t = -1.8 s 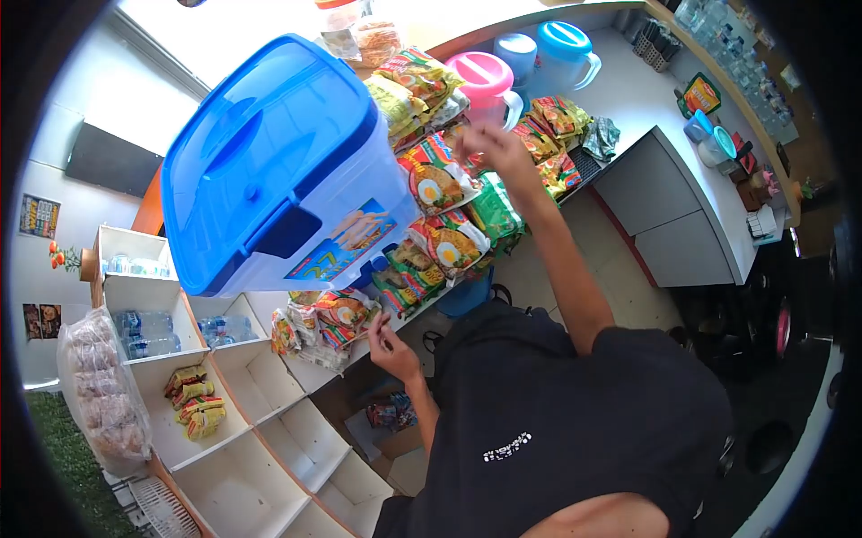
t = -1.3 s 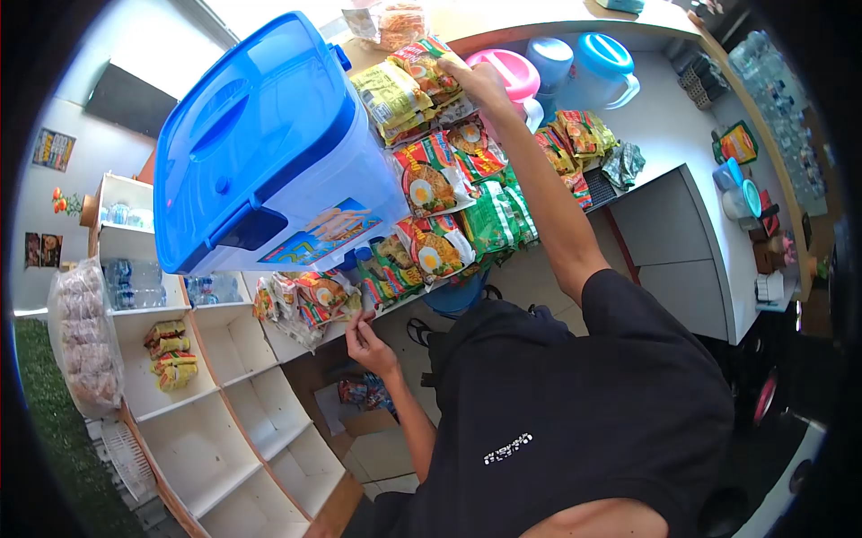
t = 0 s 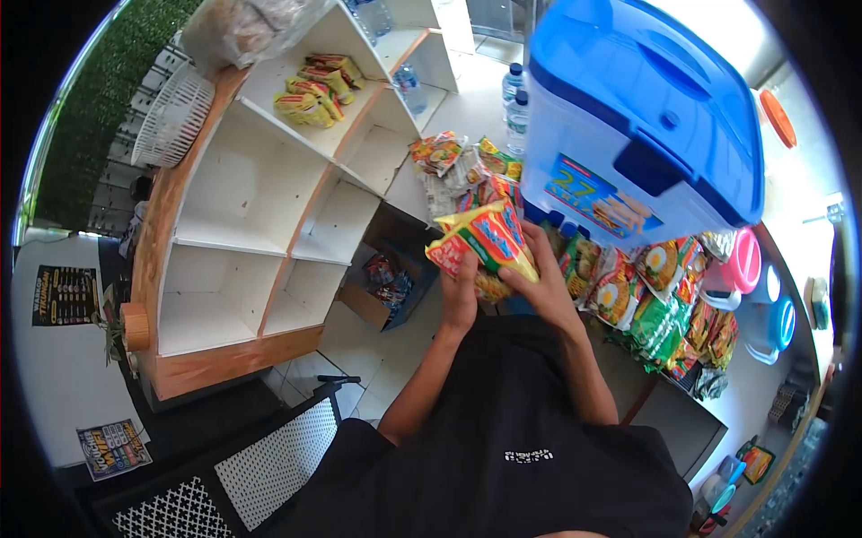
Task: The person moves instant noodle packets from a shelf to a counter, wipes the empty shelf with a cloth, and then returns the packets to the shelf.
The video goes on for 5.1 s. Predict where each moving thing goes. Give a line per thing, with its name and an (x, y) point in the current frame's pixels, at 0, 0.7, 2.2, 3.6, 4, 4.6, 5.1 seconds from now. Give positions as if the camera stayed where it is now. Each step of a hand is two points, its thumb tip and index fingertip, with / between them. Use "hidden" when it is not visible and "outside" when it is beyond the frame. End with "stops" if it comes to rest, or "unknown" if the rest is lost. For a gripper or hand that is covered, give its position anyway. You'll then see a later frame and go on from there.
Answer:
yellow instant noodle packets: (482, 245) (306, 93) (286, 117) (289, 119) (300, 119) stops
left hand: (462, 253)/(475, 237) (306, 117)/(319, 99) (373, 126)/(326, 125) (332, 122)/(317, 123) (346, 144)/(338, 130) (494, 230)/(496, 218) (641, 302)/(648, 300)
right hand: (498, 270)/(514, 225) (296, 85)/(323, 61) (310, 131)/(279, 111) (304, 114)/(290, 108) (326, 124)/(317, 102) (548, 280)/(547, 274) (730, 259)/(725, 254)

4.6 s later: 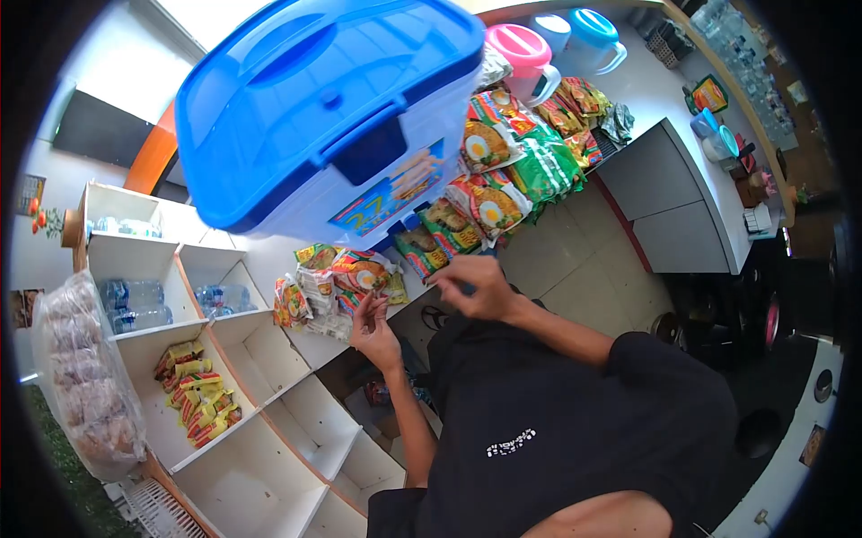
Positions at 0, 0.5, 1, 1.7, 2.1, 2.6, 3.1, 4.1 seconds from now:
yellow instant noodle packets: hidden (449, 56) (439, 55) (542, 110) (433, 295) (219, 373) (167, 381) (169, 369)
left hand: (378, 301)/(369, 293) (508, 194)/(510, 183) (494, 82)/(438, 83) (545, 158)/(515, 139) (449, 311)/(411, 325) (238, 404)/(228, 392) (170, 385)/(161, 397) (195, 372)/(174, 380)
right hand: (444, 281)/(439, 279) (508, 69)/(502, 70) (440, 53)/(452, 80) (560, 138)/(532, 114) (473, 302)/(438, 267) (239, 394)/(210, 355) (160, 389)/(144, 361) (249, 357)/(252, 355)

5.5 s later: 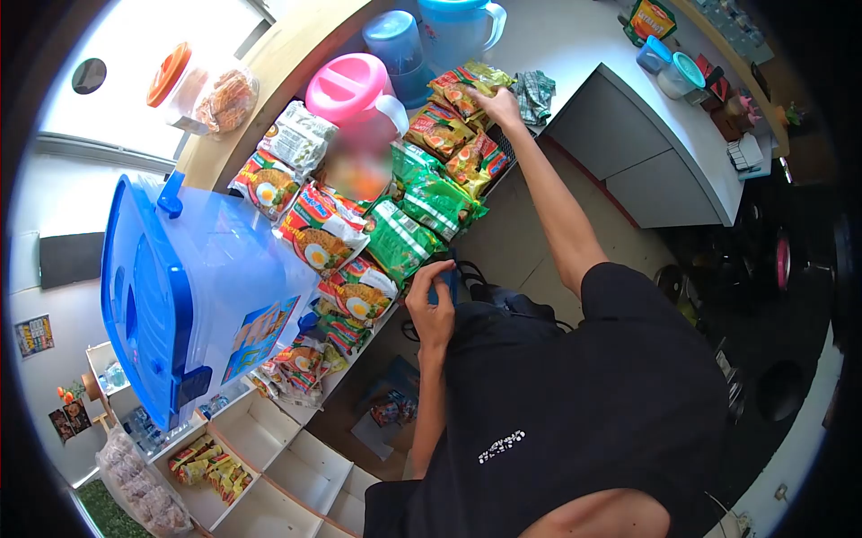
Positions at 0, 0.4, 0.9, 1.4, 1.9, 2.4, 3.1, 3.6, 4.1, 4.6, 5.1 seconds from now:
yellow instant noodle packets: (462, 90) (458, 93) (467, 104) (369, 317) (283, 435) (203, 488) (202, 478) (203, 481) (203, 479) (203, 479) hidden
left hand: (439, 277)/(447, 263) (434, 262)/(443, 252) (435, 265)/(441, 252) (392, 334)/(344, 312) (284, 460)/(277, 435) (226, 475)/(222, 500) (201, 488)/(201, 495) (202, 486)/(208, 503) (236, 458)/(224, 456) (327, 400)/(327, 389) (430, 279)/(427, 249)
right hand: (466, 93)/(493, 92) (456, 109)/(478, 94) (475, 112)/(482, 100) (414, 342)/(380, 280) (307, 451)/(282, 413) (215, 499)/(197, 483) (208, 478)/(182, 464) (217, 477)/(189, 466) (254, 450)/(252, 444) (340, 392)/(352, 391) (464, 179)/(459, 182)

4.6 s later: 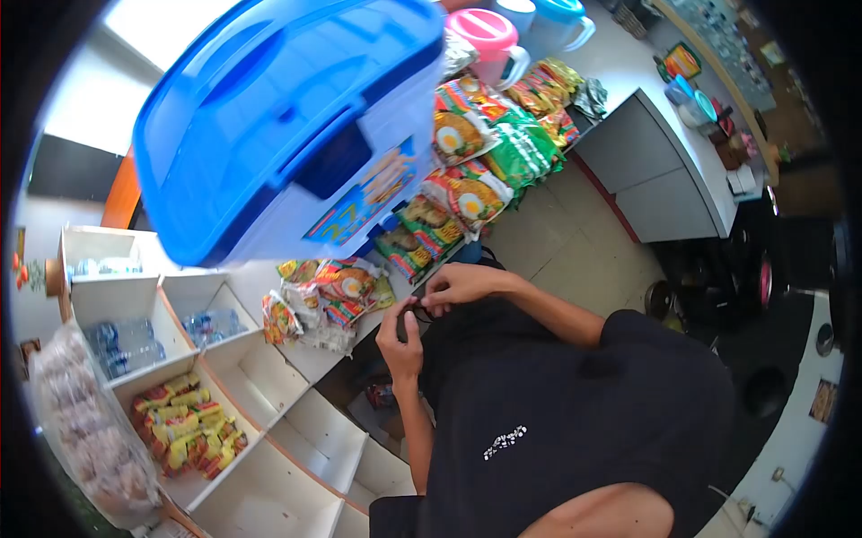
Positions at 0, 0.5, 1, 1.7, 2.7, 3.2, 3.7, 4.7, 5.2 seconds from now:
yellow instant noodle packets: (531, 98) (531, 98) (522, 92) (525, 83) (544, 161) (407, 330) (205, 386) (184, 459) (182, 457)
left hand: (408, 312)/(409, 299) (572, 173)/(564, 154) (534, 95)/(520, 98) (539, 91)/(516, 98) (520, 175)/(502, 157) (390, 377)/(377, 336) (226, 445)/(212, 445) (195, 427)/(193, 427) (200, 409)/(196, 413)
right hand: (425, 304)/(433, 310) (575, 123)/(566, 127) (531, 92)/(537, 97) (527, 87)/(535, 99) (569, 198)/(554, 122) (445, 359)/(397, 308) (219, 424)/(196, 382) (198, 493)/(161, 456) (194, 491)/(159, 467)

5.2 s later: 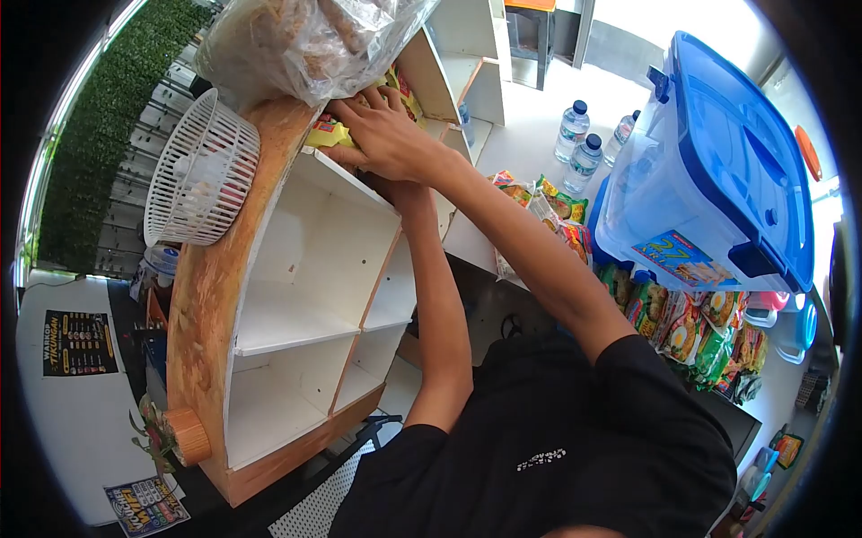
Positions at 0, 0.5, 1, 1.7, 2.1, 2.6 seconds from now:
left hand: (401, 140)/(379, 135) (525, 262)/(518, 245) (479, 300)/(481, 290) (599, 342)/(602, 343) (715, 411)/(719, 404) (734, 389)/(720, 370)
right hand: (324, 155)/(328, 100) (337, 159)/(320, 118) (345, 153)/(297, 133) (665, 368)/(666, 365) (740, 383)/(740, 386) (734, 371)/(723, 375)

